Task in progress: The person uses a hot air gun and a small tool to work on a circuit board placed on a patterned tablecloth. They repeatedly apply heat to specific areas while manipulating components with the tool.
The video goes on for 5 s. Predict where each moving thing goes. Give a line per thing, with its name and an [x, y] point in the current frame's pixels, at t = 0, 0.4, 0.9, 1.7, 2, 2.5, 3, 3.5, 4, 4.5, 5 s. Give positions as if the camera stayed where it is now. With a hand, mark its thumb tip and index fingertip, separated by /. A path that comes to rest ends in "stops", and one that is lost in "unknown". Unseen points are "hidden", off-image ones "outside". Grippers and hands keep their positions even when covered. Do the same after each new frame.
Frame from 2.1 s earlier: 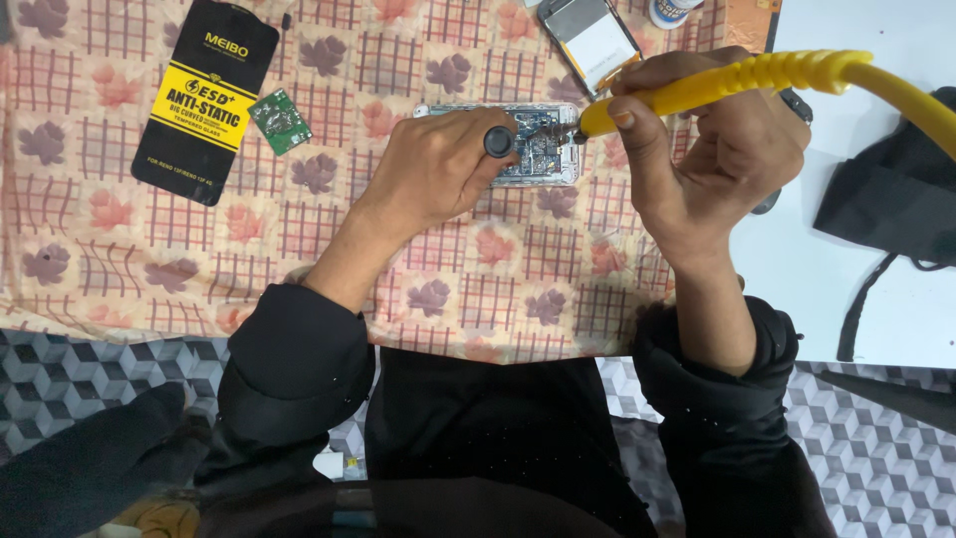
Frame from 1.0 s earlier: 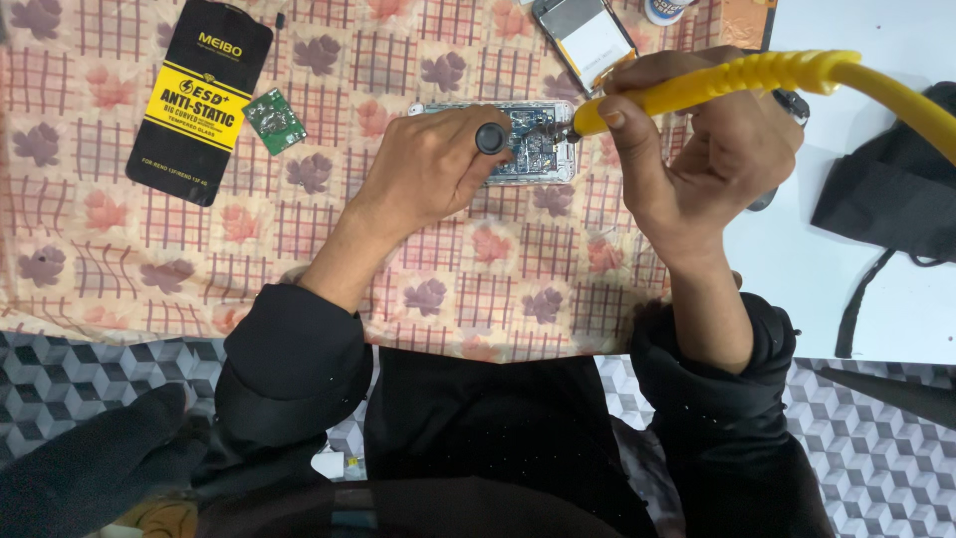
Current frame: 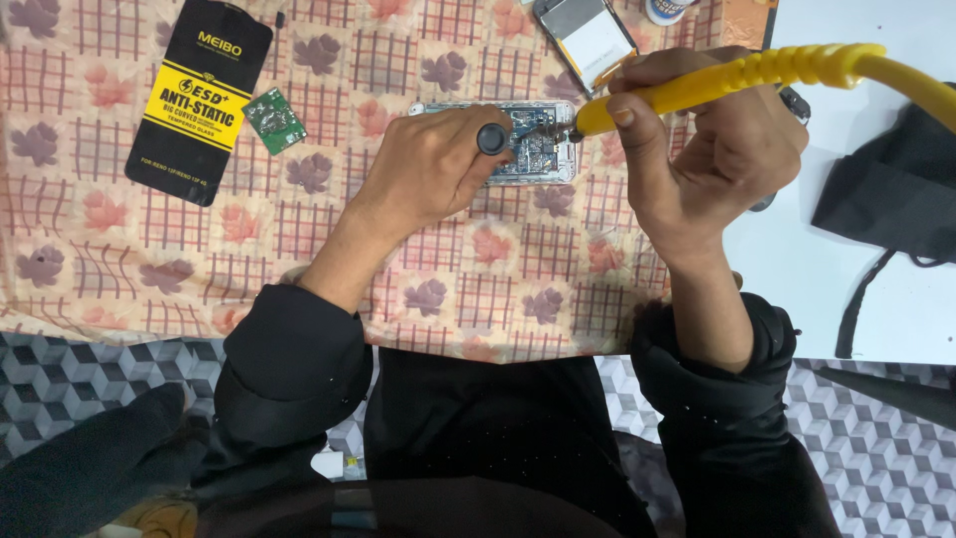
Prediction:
yellow soldering iron: [680, 91] [678, 94] [676, 92] [669, 95] [670, 96] [677, 95] [671, 98] [666, 101] stops
right hand: [618, 89]/[639, 72] [617, 89]/[644, 67] [612, 83]/[639, 69] [604, 93]/[627, 88] [604, 94]/[628, 96] [610, 94]/[637, 93] [603, 97]/[629, 101] [602, 103]/[625, 98] [601, 102]/[620, 97] stops

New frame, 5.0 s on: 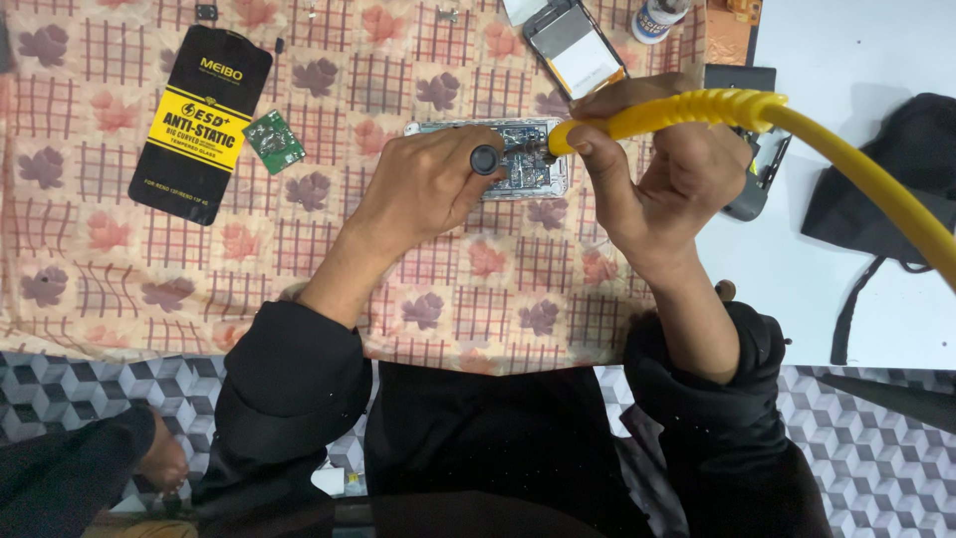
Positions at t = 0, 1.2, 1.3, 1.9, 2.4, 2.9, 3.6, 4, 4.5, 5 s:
yellow soldering iron: [635, 120] [631, 119] [631, 118] [632, 120] [633, 120] [636, 117] [647, 111] [644, 112] [640, 114] [653, 106]
small black-handled tool: [484, 158] [469, 158] [469, 157] [464, 128] [465, 125] [464, 132] stops
left hand: [501, 163]/[493, 152] [490, 159]/[482, 151] [491, 157]/[482, 149] [478, 137]/[462, 128] [478, 136]/[465, 124] [481, 139]/[466, 127] stops
right hand: [571, 126]/[595, 116] [566, 125]/[590, 117] [568, 125]/[589, 114] [566, 129]/[588, 116] [563, 129]/[588, 114] [572, 123]/[597, 109] [581, 114]/[604, 96] [577, 117]/[595, 102] [573, 121]/[601, 100] [589, 109]/[611, 93]

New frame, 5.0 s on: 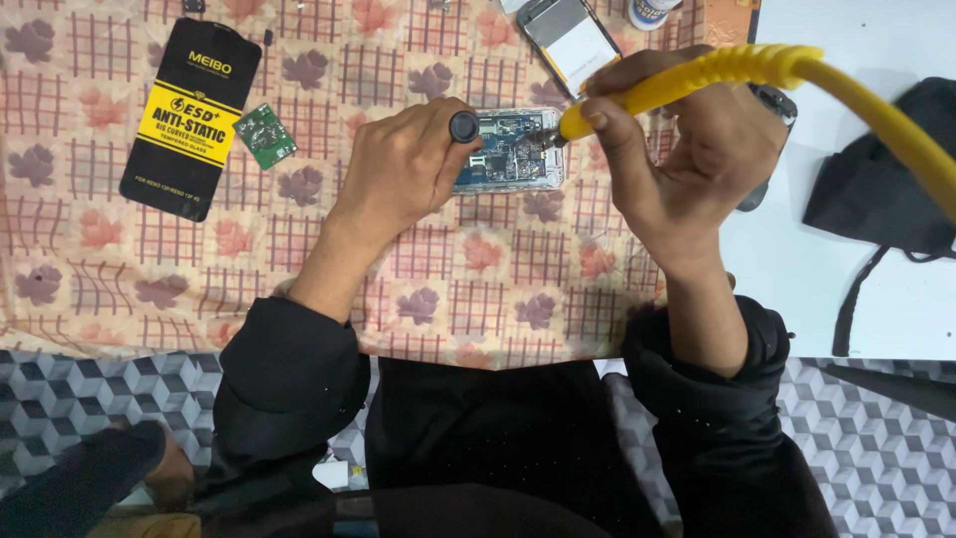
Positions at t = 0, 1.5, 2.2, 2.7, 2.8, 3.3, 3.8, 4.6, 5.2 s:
yellow soldering iron: [654, 91] [662, 93] [656, 94] [656, 107] [653, 108] [645, 117] [644, 110] [640, 121] [645, 110]
right hand: [588, 96]/[611, 79] [594, 100]/[615, 84] [597, 106]/[606, 86] [601, 112]/[599, 101] [596, 114]/[601, 101] [587, 122]/[598, 91] [582, 122]/[616, 82] [586, 145]/[611, 108] [590, 128]/[607, 102]

